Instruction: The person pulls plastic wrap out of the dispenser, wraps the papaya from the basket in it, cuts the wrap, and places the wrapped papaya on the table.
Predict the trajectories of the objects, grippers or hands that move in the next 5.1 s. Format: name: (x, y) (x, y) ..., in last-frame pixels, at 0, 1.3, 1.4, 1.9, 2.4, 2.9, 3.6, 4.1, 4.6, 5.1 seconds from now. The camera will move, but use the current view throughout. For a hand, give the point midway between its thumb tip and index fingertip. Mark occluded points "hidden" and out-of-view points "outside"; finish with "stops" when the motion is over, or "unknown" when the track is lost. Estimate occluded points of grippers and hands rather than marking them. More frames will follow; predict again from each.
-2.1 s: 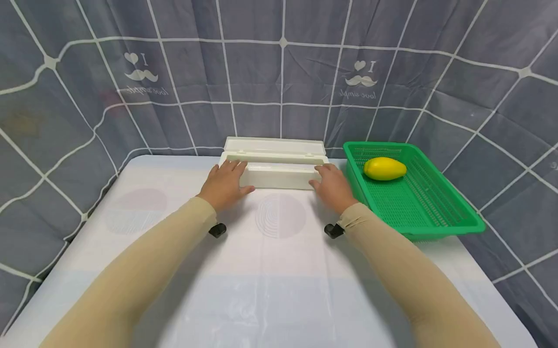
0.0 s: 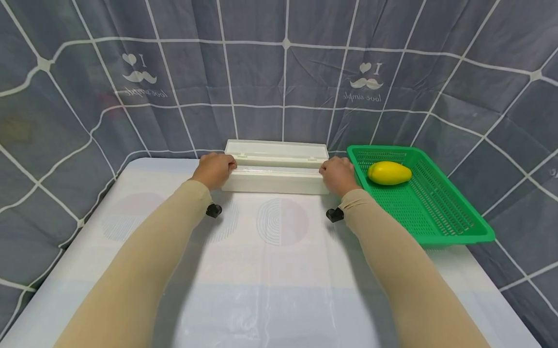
clear plastic wrap sheet: (278, 170) (278, 169) (277, 169) (277, 168) (277, 166) (279, 163) (277, 160) (278, 158) (279, 153) (279, 148)
left hand: (233, 167) (229, 159) (229, 160) (226, 161) (225, 155) (225, 150) (219, 142) (217, 133) (213, 124) (206, 116)
right hand: (318, 170) (319, 167) (319, 168) (320, 168) (322, 163) (326, 158) (327, 153) (333, 145) (337, 138) (343, 129)

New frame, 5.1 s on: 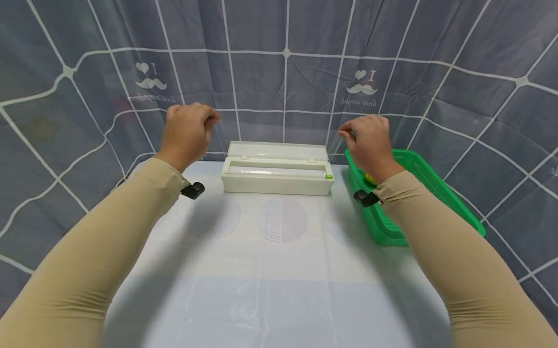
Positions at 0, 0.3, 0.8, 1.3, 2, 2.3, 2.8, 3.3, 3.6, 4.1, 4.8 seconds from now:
clear plastic wrap sheet: (279, 148) (279, 144) (279, 140) (278, 138) (277, 137) (276, 138) (276, 143) (276, 173) (274, 201) (273, 228) (275, 229)
left hand: (212, 118) (209, 113) (204, 105) (199, 99) (191, 99) (187, 101) (182, 112) (184, 167) (197, 208) (205, 262) (218, 273)
right hand: (338, 131) (339, 127) (346, 119) (349, 115) (356, 117) (358, 119) (364, 132) (359, 183) (351, 227) (331, 269) (318, 270)

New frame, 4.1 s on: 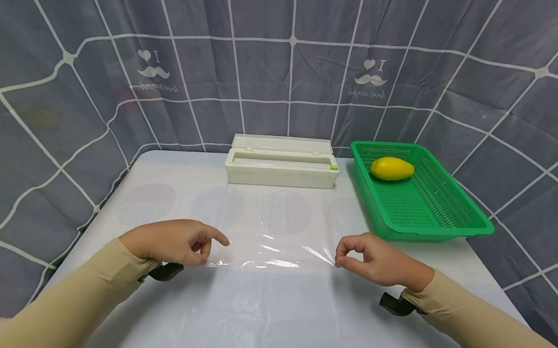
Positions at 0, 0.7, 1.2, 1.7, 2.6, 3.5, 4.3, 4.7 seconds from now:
left hand: (208, 255) (221, 266) (220, 266) (221, 256) stops
right hand: (336, 265) (322, 266) (322, 271) (326, 271) (337, 263) (388, 154) (389, 168) (385, 171)

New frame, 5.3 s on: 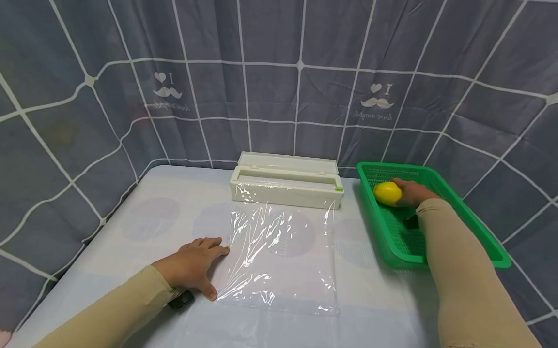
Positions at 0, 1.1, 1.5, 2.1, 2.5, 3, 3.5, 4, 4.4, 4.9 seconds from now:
yellow papaya: (391, 193) (395, 193) (396, 186) (382, 177) (348, 188) (293, 232) (277, 243) stops
right hand: (391, 191) (395, 191) (395, 184) (379, 176) (345, 189) (290, 232) (273, 244) (277, 243) (280, 244) (283, 242)

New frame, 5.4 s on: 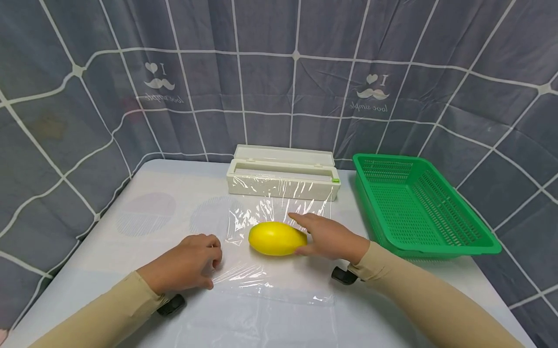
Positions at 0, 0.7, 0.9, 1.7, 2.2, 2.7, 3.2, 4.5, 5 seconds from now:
yellow papaya: (277, 239) (277, 239) (277, 239) (277, 239) (277, 239) (277, 239) (277, 239) (278, 226) (278, 223)
clear plastic wrap sheet: (278, 245) (278, 245) (277, 244) (278, 239) (279, 231) (279, 222) (280, 216) (280, 210) (281, 210)
left hand: (210, 281) (206, 295) (206, 292) (204, 280) (209, 267) (214, 252) (219, 233) (226, 209) (227, 212)
right hand: (290, 235) (331, 303) (332, 303) (333, 292) (338, 276) (341, 257) (339, 240) (332, 222) (330, 223)

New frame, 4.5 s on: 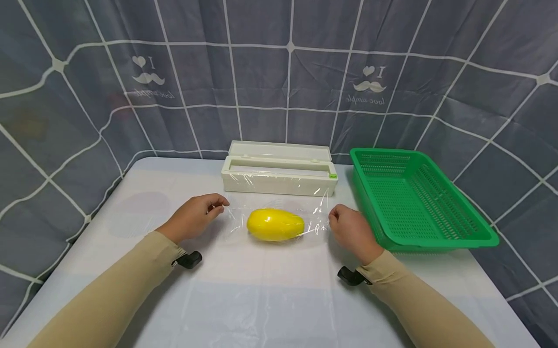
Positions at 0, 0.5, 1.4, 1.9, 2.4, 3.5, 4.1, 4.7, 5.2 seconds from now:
yellow papaya: (276, 224) (275, 222) (276, 223) (274, 222) (275, 221) (275, 220) (275, 216) (277, 214) (277, 211)
clear plastic wrap sheet: (277, 208) (278, 207) (280, 207) (278, 203) (278, 203) (277, 201) (278, 198) stops
left hand: (222, 208) (223, 211) (261, 222) (260, 219) (264, 219) (262, 218) (259, 212) stops
right hand: (330, 219) (328, 220) (328, 218) (280, 225) (285, 222) (286, 220) (286, 218) (288, 213) (285, 210)

